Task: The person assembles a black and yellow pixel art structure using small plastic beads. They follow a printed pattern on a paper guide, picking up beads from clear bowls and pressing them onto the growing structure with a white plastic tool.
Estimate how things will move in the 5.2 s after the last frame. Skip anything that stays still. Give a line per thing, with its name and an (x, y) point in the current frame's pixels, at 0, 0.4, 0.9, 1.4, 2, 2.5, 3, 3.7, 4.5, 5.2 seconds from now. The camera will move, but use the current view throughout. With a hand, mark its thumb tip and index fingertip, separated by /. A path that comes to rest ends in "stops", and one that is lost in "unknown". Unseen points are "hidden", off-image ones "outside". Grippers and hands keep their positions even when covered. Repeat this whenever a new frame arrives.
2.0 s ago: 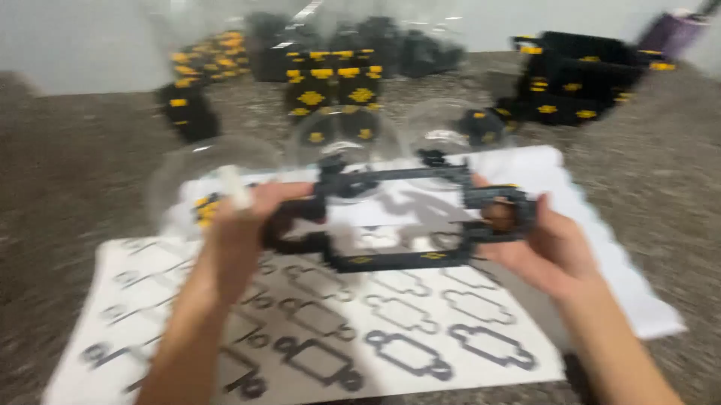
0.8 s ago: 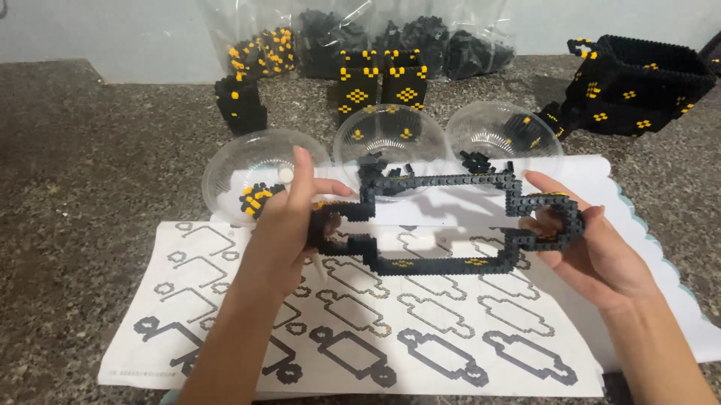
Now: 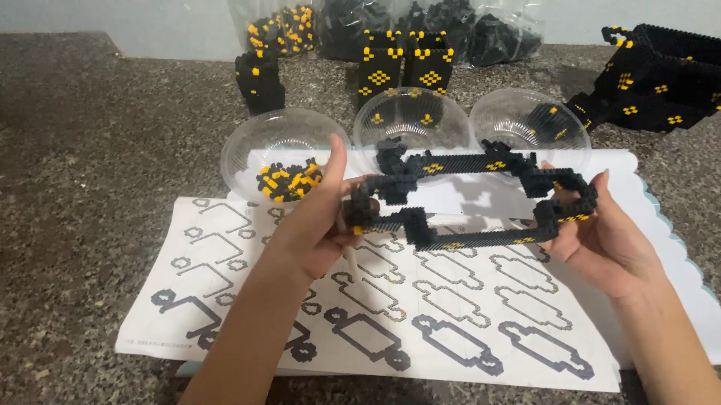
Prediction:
black and yellow bead frame with looped ends: (470, 202) (482, 192) (486, 189) (494, 190) (495, 198) (507, 199) (522, 186) (502, 176) (498, 160) outside
small white plastic hammer tool: (350, 256) (343, 220) (344, 216) (345, 212) (344, 181) (343, 188) (343, 186) (344, 187) (338, 181) (634, 14)
left hand: (337, 133)/(379, 191) (355, 136)/(380, 179) (375, 163)/(370, 179) (379, 164)/(379, 176) (379, 171)/(394, 167) (383, 166)/(394, 149) (394, 171)/(400, 144) (395, 182)/(390, 136) (394, 177)/(366, 144) (679, 36)/outside
right hand: (603, 172)/(550, 172) (606, 168)/(569, 178) (614, 165)/(577, 186) (629, 164)/(579, 159) (698, 189)/(623, 157) outside/(647, 159) outside/(680, 171) (668, 222)/(659, 165) (657, 172)/(619, 150) outside

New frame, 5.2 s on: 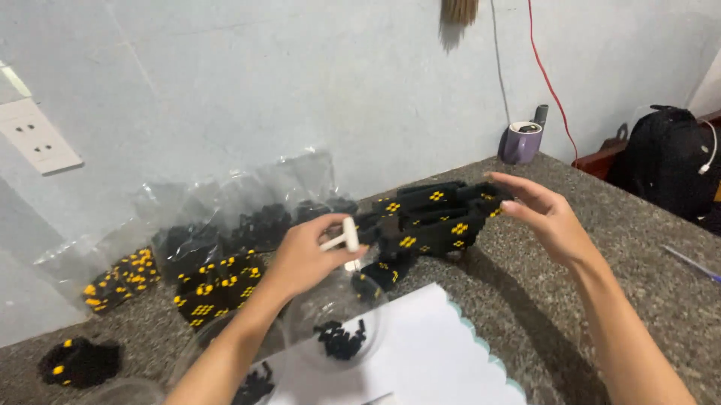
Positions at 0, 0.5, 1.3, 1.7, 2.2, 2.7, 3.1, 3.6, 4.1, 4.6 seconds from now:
black and yellow bead frame with looped ends: (426, 217) (435, 188) (436, 192) (439, 194) (443, 194) (363, 175) outside outside outside outside
large black bead box with yellow flowers and handles: (434, 234) (434, 234) (434, 234) (443, 221) (445, 221) (370, 222) outside outside outside outside
small white plastic hammer tool: (336, 241) (368, 197) (369, 203) (368, 203) (381, 205) (236, 213) outside outside outside outside
left hand: (364, 252)/(353, 221) (393, 206)/(375, 187) (388, 218)/(376, 191) (392, 217)/(379, 194) (411, 214)/(388, 194) (283, 216)/(257, 178) outside outside outside outside
right hand: (501, 203)/(491, 176) (488, 177)/(487, 160) (488, 185)/(488, 169) (489, 188)/(493, 173) (489, 160)/(500, 180) (445, 138)/(457, 139) (292, 389)/(332, 334) outside/(309, 365) outside/(339, 355) outside/(338, 355)

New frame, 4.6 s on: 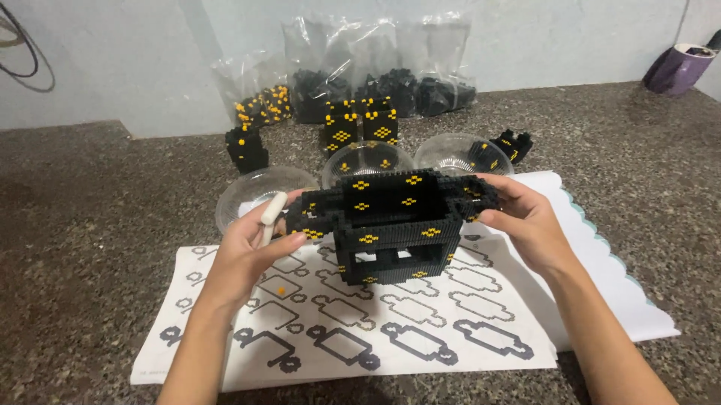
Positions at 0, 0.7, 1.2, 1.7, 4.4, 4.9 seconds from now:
black and yellow bead frame with looped ends: (392, 210) (390, 209) (389, 207) (398, 206) (503, 222) (515, 206)
left hand: (303, 238)/(291, 197) (306, 244)/(295, 239) (302, 240)/(291, 195) (310, 252)/(300, 198) unknown
right hand: (476, 217)/(474, 178) (474, 243)/(462, 198) (479, 226)/(468, 191) (503, 219)/(503, 165) (584, 162)/(554, 169) (605, 164)/(578, 174)

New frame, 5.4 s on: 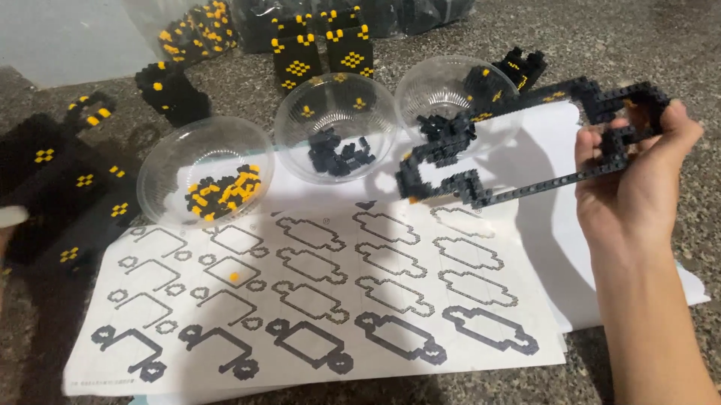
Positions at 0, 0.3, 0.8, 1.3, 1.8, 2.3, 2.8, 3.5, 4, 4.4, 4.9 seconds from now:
black and yellow bead frame with looped ends: (534, 146) (487, 167) (390, 152) (377, 171) (357, 180) (343, 186) (376, 184) (422, 177) (445, 173) (480, 172) (423, 170)
small white plastic hammer tool: (11, 216) (227, 206) (240, 231) (227, 234) (206, 203) (208, 208) (226, 220) (252, 236) (249, 249) (236, 251) (247, 242)
left hand: (52, 190)/(47, 157) (224, 207)/(283, 170) (254, 207)/(280, 196) (206, 205)/(249, 200) (192, 211)/(228, 186) (193, 204)/(239, 169) (257, 238)/(270, 203) (283, 242)/(306, 186) (274, 246)/(309, 183) (262, 257)/(300, 191) (270, 230)/(301, 170)
right hand: (675, 103)/(633, 114) (622, 115)/(579, 127) (536, 121)/(503, 125) (539, 145)/(511, 140) (528, 173)/(493, 160) (494, 189)/(480, 187) (521, 166)/(491, 139) (544, 124)/(533, 124) (574, 126)/(573, 124) (607, 135)/(600, 120) (556, 114)/(544, 121)

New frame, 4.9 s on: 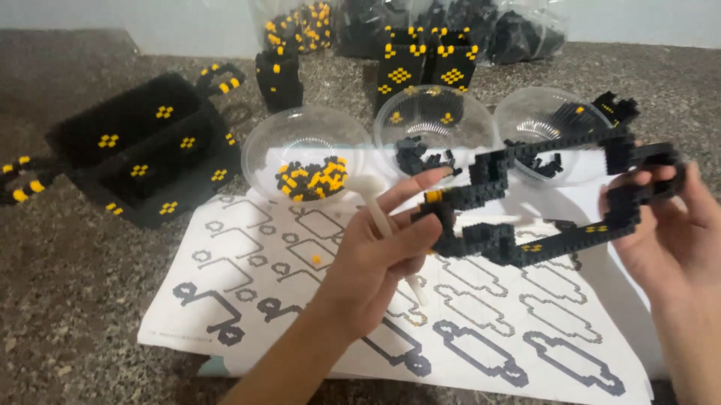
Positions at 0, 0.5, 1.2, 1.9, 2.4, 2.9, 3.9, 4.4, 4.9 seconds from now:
black and yellow bead frame with looped ends: (554, 196) (589, 216) (482, 185) (464, 207) (476, 233) (466, 230) (436, 194) (424, 199) (404, 271)
small white plastic hammer tool: (388, 232) (413, 248) (315, 176) (339, 192) (357, 215) (351, 211) (307, 162) (296, 158) (288, 217)
left hand: (435, 224)/(444, 173) (478, 269)/(473, 207) (348, 172)/(373, 149) (365, 189)/(367, 176) (390, 222)/(375, 224) (373, 222)/(374, 223) (343, 159)/(336, 148) (332, 156)/(325, 150) (317, 242)/(324, 230)
right hand: (690, 166)/(671, 171) (719, 178)/(688, 143) (621, 199)/(601, 172) (589, 209)/(565, 181) (589, 207)/(553, 204) (562, 210)/(542, 200) (577, 212)/(574, 174) (562, 224)/(557, 179) (536, 299)/(505, 248)

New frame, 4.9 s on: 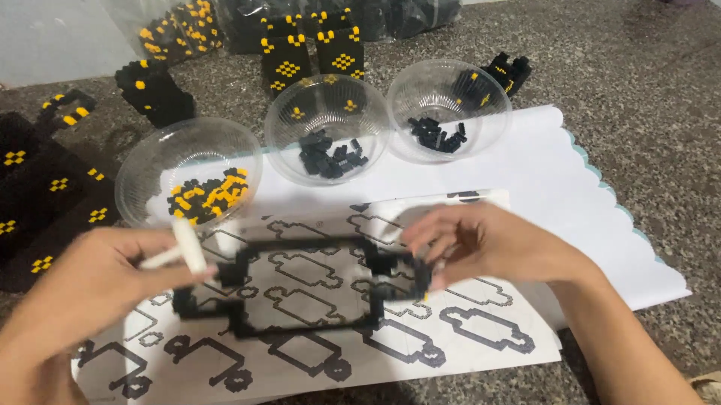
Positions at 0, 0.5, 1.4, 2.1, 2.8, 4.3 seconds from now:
black and yellow bead frame with looped ends: (304, 286) (343, 298) (350, 307) (309, 327) (309, 326) (301, 330)
small white plastic hammer tool: (169, 255) (221, 255) (290, 277) (256, 277) (258, 274) (262, 250)
small black bead piece: hidden hidden hidden hidden (459, 128) (459, 168)
left hand: (209, 274)/(219, 259) (243, 263)/(234, 271) (299, 286)/(307, 271) (263, 289)/(269, 287) (264, 288)/(271, 284) (277, 261)/(256, 275)
right hand: (434, 287)/(400, 241) (455, 273)/(428, 236) (438, 152)/(431, 131) (441, 152)/(431, 143) (457, 143)/(449, 131) (446, 164)/(440, 146)

